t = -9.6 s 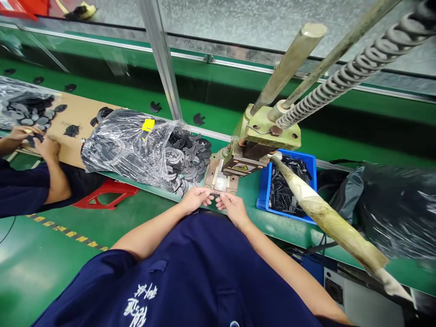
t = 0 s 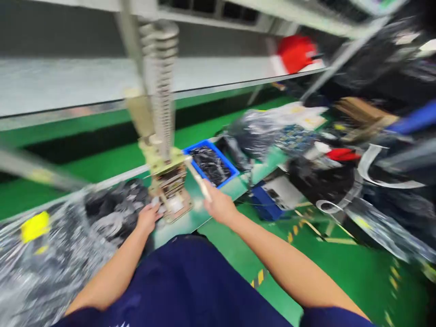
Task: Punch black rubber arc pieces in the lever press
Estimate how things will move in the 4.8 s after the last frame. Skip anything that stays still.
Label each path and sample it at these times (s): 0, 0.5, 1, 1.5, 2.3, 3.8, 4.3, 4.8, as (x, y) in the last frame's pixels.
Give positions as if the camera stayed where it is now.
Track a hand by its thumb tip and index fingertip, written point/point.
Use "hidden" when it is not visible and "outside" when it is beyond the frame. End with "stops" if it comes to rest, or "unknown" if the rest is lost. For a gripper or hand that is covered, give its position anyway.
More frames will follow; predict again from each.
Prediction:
black rubber arc piece: (159, 208) (161, 198) (164, 195) (164, 195) (163, 201) hidden hidden hidden
right hand: (205, 201)/(202, 181) (199, 197)/(202, 178) (200, 197)/(204, 178) (200, 198)/(204, 178) (200, 197)/(204, 178) (201, 202)/(200, 181) (199, 195)/(198, 178) (196, 196)/(197, 178)

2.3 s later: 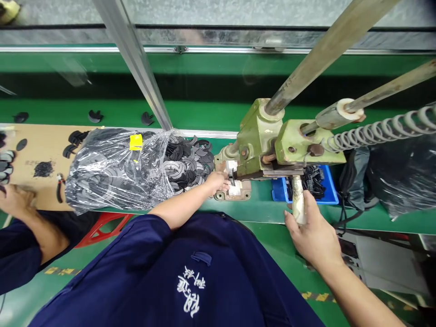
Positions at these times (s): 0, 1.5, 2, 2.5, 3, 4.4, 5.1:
tape-wrapped press lever: (298, 200) (316, 200) (291, 193) stops
black rubber arc piece: hidden hidden hidden (209, 168) (220, 210) (222, 169) (223, 168)
right hand: (285, 209)/(304, 190) (287, 216)/(300, 191) (285, 205)/(296, 185) stops

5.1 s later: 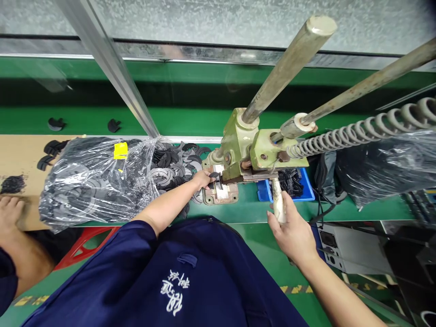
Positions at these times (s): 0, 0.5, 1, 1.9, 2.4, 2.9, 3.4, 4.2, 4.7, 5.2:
tape-wrapped press lever: (278, 202) (278, 203) (282, 204) (352, 217) (368, 235) stops
black rubber arc piece: (214, 175) (214, 179) (213, 178) (210, 179) (218, 201) (225, 212) (228, 206) (220, 210) (201, 175) (182, 129)
small black strip: (221, 184) (221, 184) (221, 184) (217, 182) (228, 204) (236, 215) (235, 215) (231, 214) hidden hidden
left hand: (217, 179)/(214, 179) (216, 179)/(214, 180) (216, 179)/(213, 180) (213, 179)/(209, 181) (216, 200)/(213, 201) unknown
right hand: (269, 210)/(282, 191) (269, 210)/(282, 192) (274, 213)/(286, 192) (313, 188)/(302, 185) (222, 209)/(220, 200) (229, 214)/(227, 214) (228, 212)/(225, 210) (227, 215)/(224, 212) (232, 209)/(234, 199) (238, 215)/(238, 210)

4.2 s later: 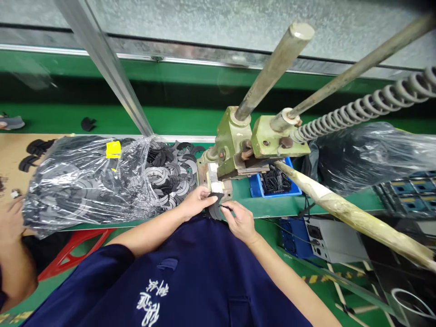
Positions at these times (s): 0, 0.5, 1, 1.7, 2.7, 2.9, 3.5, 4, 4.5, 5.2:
black rubber arc piece: (216, 204) (195, 171) (173, 129) stops
black rubber arc piece: hidden hidden hidden (191, 161) (213, 201) (221, 206) (241, 202) (256, 199) (250, 199) (229, 209)
small black strip: hidden hidden hidden hidden hidden (273, 184) (271, 201) (265, 204) (255, 203) (236, 209)
left hand: (219, 199)/(213, 197) (197, 170)/(196, 169) (185, 136)/(182, 135) (190, 167)/(190, 166) (221, 210)/(214, 203) (234, 214)/(224, 208) (260, 199)/(251, 199) (268, 200)/(260, 201) (259, 205)/(252, 202) (236, 216)/(234, 212)
right hand: (223, 209)/(219, 206) (227, 204)/(229, 195) (233, 210)/(233, 205) (232, 212)/(230, 208) (265, 179)/(268, 176) (269, 182)/(271, 179) (267, 200)/(267, 188) (265, 204)/(260, 192) (254, 207)/(251, 203) (235, 205)/(235, 210)

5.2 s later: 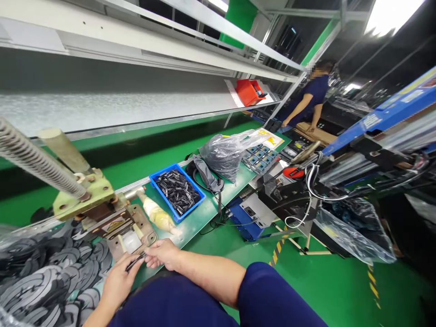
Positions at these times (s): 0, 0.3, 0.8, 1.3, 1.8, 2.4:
black rubber arc piece: (134, 263) (114, 268) (114, 244) (117, 238) (117, 239) (107, 252)
left hand: (141, 265)/(141, 262) (124, 267)/(125, 264) (118, 243)/(118, 241) (120, 236)/(120, 237) (120, 237)/(120, 237) (106, 246)/(105, 246)
right hand: (143, 252)/(144, 257) (150, 237)/(149, 243) (155, 203)/(150, 201) (144, 225)/(140, 218) (159, 244)/(156, 215) (159, 243)/(156, 216)

